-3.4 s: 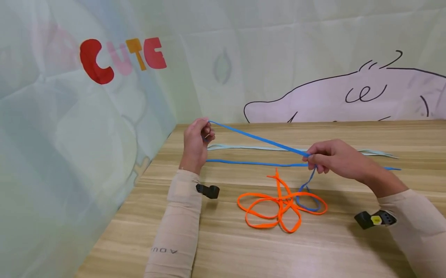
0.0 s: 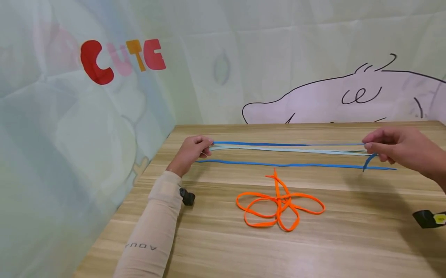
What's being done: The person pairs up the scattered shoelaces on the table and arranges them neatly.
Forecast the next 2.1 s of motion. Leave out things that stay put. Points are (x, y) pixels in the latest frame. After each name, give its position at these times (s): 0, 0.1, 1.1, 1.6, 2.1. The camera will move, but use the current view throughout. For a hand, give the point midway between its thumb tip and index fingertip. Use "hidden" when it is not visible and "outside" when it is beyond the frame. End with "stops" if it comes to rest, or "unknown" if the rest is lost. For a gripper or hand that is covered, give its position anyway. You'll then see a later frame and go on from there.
blue shoelace: (291, 145) (291, 147) (292, 154) (290, 157) (289, 164)
left hand: (205, 143) (205, 143) (205, 148) (203, 151) (199, 154)
right hand: (354, 146) (354, 146) (355, 150) (356, 154) (355, 158)

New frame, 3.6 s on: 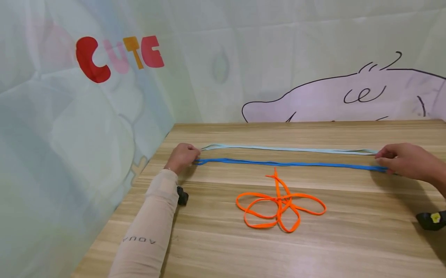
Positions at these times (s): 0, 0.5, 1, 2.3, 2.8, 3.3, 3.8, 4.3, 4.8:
left hand: (192, 153) (196, 151) (205, 145) (222, 137) (229, 143) (243, 152) (258, 160) (265, 168) (269, 175)
right hand: (365, 159) (354, 155) (330, 148) (311, 136) (307, 141) (298, 148) (288, 155) (281, 165) (277, 173)

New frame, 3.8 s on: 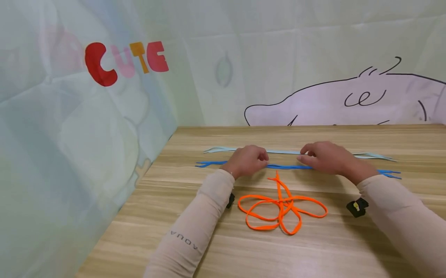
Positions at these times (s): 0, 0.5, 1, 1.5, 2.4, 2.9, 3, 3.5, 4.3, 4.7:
orange shoelace: (261, 198) (261, 198) (264, 198) (265, 198) (270, 193) (286, 190) (289, 189) (305, 189) (320, 156) (306, 153)
left hand: (259, 162) (267, 170) (270, 177) (269, 181) (265, 164) (243, 153) (240, 152) (229, 149) (214, 149) (205, 150)
right hand: (289, 157) (282, 166) (278, 175) (277, 178) (290, 182) (297, 180) (299, 179) (305, 173) (320, 164) (333, 160)

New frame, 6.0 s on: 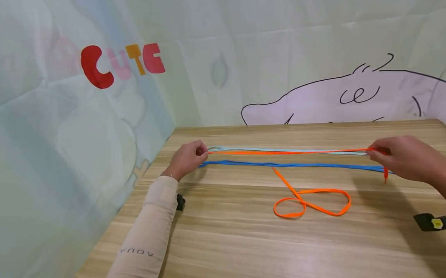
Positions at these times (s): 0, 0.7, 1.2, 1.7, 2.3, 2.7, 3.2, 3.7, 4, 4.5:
orange shoelace: (295, 153) (300, 167) (300, 174) (301, 180) stops
orange shoelace: (307, 204) (307, 204) (307, 204) (307, 204) (307, 204) (307, 204) (307, 204) (307, 204) (313, 207) (314, 209)
left hand: (199, 154) (196, 164) (195, 171) (195, 174) (204, 170) (215, 169) (232, 165) (243, 169) (247, 169) (253, 170)
right hand: (356, 156) (367, 168) (371, 173) unknown

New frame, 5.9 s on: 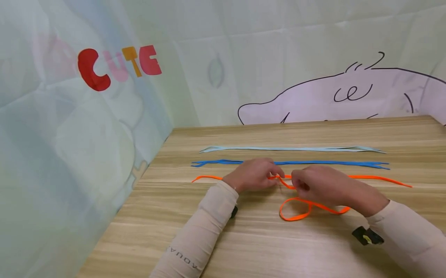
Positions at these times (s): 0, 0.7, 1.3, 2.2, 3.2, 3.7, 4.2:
orange shoelace: (311, 204) (309, 207) (306, 207) (300, 217) (291, 200) (283, 192) (284, 184)
left hand: (271, 181) (273, 188) (268, 183) (238, 167) (211, 160) (198, 156) (190, 155)
right hand: (292, 188) (292, 189) (299, 197) (308, 180) (328, 168) (336, 162) (351, 162)

